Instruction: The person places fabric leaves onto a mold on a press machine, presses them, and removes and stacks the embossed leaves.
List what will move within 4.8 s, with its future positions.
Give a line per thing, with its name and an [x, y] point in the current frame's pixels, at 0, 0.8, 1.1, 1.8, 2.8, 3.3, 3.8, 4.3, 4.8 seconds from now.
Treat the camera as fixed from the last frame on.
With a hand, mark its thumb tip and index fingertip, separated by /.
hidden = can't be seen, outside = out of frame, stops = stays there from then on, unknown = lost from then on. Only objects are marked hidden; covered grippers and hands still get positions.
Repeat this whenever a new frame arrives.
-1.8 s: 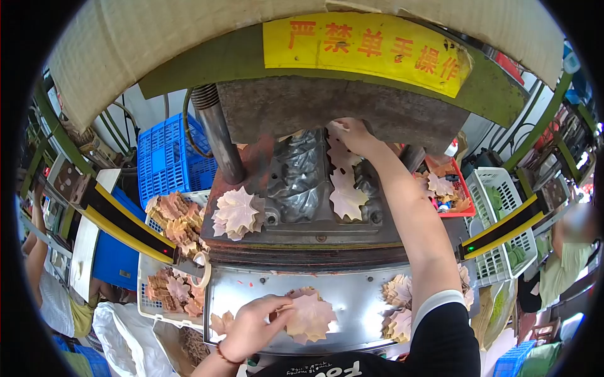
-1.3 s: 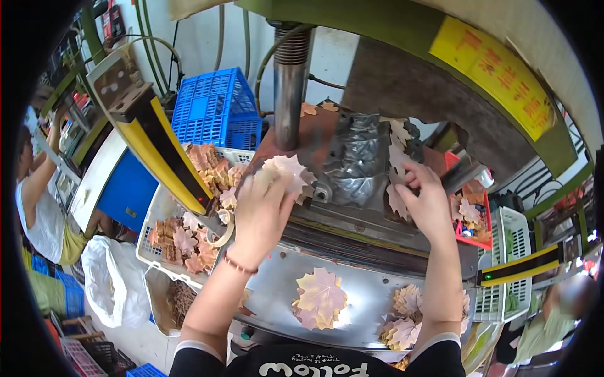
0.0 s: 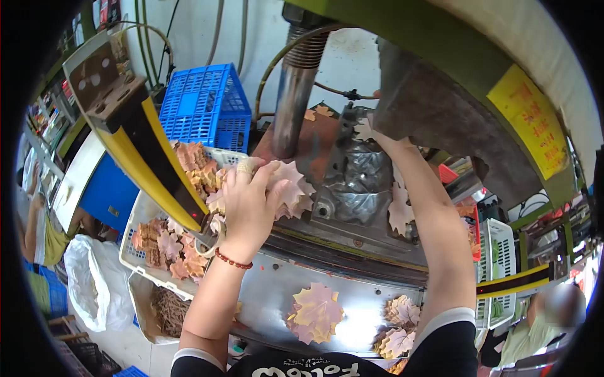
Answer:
small pink fabric leaf: [288, 184] [280, 183] [282, 175] [286, 179] [358, 148] [372, 154] stops
small pink fabric leaf: hidden hidden hidden hidden [289, 182] [290, 182] [371, 197] [365, 195] [358, 193]
left hand: [281, 182]/[273, 168] [288, 217]/[276, 200] [286, 195]/[277, 191] [273, 191]/[273, 192] [286, 195]/[286, 186] [285, 191]/[283, 184] [364, 210]/[363, 204] [364, 200]/[362, 193] [389, 145]/[389, 138]
right hand: [363, 113]/[368, 111] [283, 140]/[293, 149] [292, 151]/[301, 158] [283, 159]/[316, 169] [354, 125]/[360, 124] [377, 122]/[384, 107] [380, 121]/[389, 108] [415, 131]/[396, 132] [411, 160]/[405, 156]

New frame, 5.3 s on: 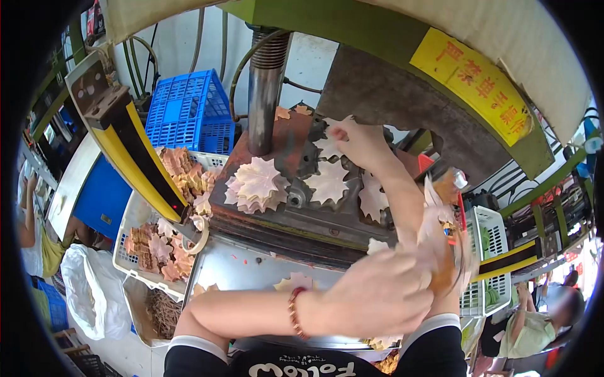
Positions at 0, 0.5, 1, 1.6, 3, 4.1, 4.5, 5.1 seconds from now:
stack of large pink-yellow fabric leaves: [295, 284] [295, 284] [295, 284] [295, 284] [295, 284] [295, 284] [301, 301] [317, 311]
stemmed sprig of embossed leaves: [436, 236] [338, 320] [286, 298] [290, 299] hidden [409, 320] [413, 316] [413, 316]
left hand: [416, 306]/[409, 302] [278, 335]/[281, 329] [290, 334]/[290, 332] [302, 332]/[302, 329] unknown
right hand: [339, 141]/[337, 130] [381, 219]/[381, 206] [360, 327]/[364, 315] [336, 343]/[344, 330] unknown

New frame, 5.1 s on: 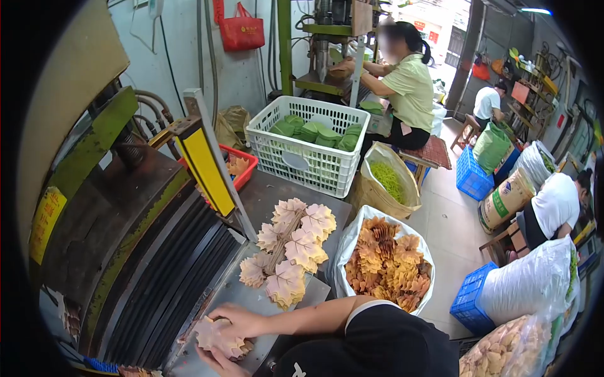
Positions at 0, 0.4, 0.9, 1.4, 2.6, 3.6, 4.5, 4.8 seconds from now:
large pink fabric leaf: hidden hidden [211, 321] [221, 335] [196, 338] [199, 343] [189, 340] [188, 353]
left hand: [211, 349]/[202, 344] [206, 342]/[186, 331] [209, 339]/[199, 333] [201, 342]/[191, 330] [201, 352]/[173, 340] [196, 356]/[187, 347] [195, 349]/[194, 344] [186, 360]/[184, 354]
right hand: [220, 333]/[212, 317] [215, 322]/[212, 319] [215, 312]/[216, 309] [227, 333]/[228, 333] [212, 341]/[209, 338] [203, 337]/[200, 335] [199, 326]/[186, 317] [181, 276]/[171, 253]

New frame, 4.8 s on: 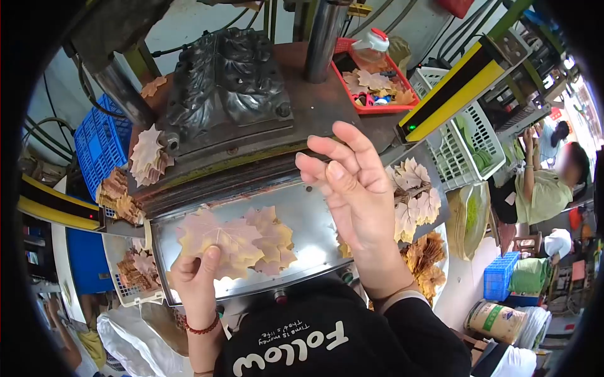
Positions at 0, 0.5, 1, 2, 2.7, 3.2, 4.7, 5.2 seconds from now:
large pink fabric leaf: [220, 241] [217, 248] [229, 248] [235, 254] [236, 253] [234, 245] [210, 149] [211, 119]
large pink fabric leaf: hidden hidden hidden hidden hidden hidden [180, 193] [166, 146]
left hand: [212, 250]/[212, 238] [215, 255]/[214, 244] [222, 255]/[221, 244] [231, 261]/[229, 251] [233, 261]/[232, 251] [232, 255]/[229, 243] [218, 175]/[212, 186] [210, 153]/[211, 152]
right hand: [336, 168]/[335, 126] [427, 298]/[407, 128] [454, 204]/[445, 117] [464, 246]/[405, 116] [486, 191]/[407, 98] [314, 157]/[292, 135] [230, 170]/[233, 151] [231, 112]/[237, 103]

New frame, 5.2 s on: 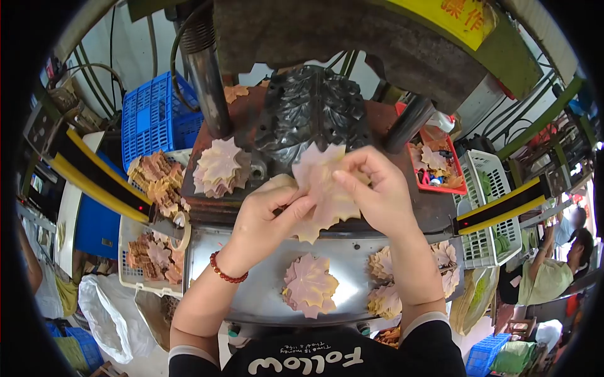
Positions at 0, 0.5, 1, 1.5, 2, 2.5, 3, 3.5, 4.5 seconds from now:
large pink fabric leaf: [323, 174] [340, 91] [339, 86] stops
large pink fabric leaf: [319, 212] [288, 187] [310, 190] [343, 158] [338, 153] [343, 151] stops
small pink fabric leaf: [220, 162] [220, 162] [220, 162] [220, 162] [224, 160] [224, 152] hidden hidden [303, 82]
small pink fabric leaf: hidden hidden hidden hidden hidden hidden [223, 157] [253, 112] [289, 113]
small pink fabric leaf: hidden hidden hidden hidden hidden hidden hidden [229, 163] [294, 145]
left hand: [309, 204]/[305, 200] [276, 182]/[284, 170] [310, 195]/[318, 179] [321, 149]/[324, 126] [219, 169]/[215, 164] [214, 153]/[208, 150] [217, 162]/[213, 159] [224, 149]/[220, 142] [295, 157]/[293, 150]
right hand: [340, 173]/[345, 166] [345, 73]/[351, 66] [343, 104]/[357, 93] [369, 156]/[371, 141] [335, 151]/[331, 139] [227, 130]/[241, 131] [300, 55]/[312, 59] [255, 102]/[263, 101] [301, 105]/[299, 94]

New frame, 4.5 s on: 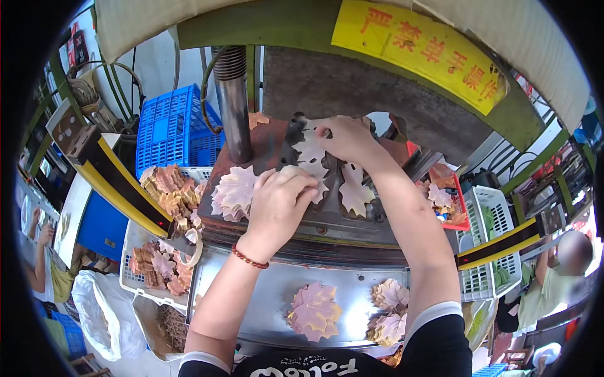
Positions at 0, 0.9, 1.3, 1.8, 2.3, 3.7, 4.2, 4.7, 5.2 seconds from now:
stemmed sprig of embossed leaves: hidden [356, 132] [377, 141] [333, 322] [310, 313] [433, 312] [426, 307] stops
left hand: [314, 192]/[312, 185] [312, 122]/[312, 120] [366, 128]/[364, 137] [277, 351]/[279, 349] [265, 335]/[266, 334] [407, 334]/[416, 329] [412, 312]/[409, 310] [404, 323]/[410, 307] [311, 296]/[310, 276]
right hand: [321, 141]/[320, 130] [348, 135]/[353, 115] [343, 124]/[344, 120] [370, 325]/[373, 317] [346, 340]/[350, 332] [456, 324]/[462, 315] [451, 302]/[450, 295] [457, 303]/[458, 292] [368, 308]/[372, 287]

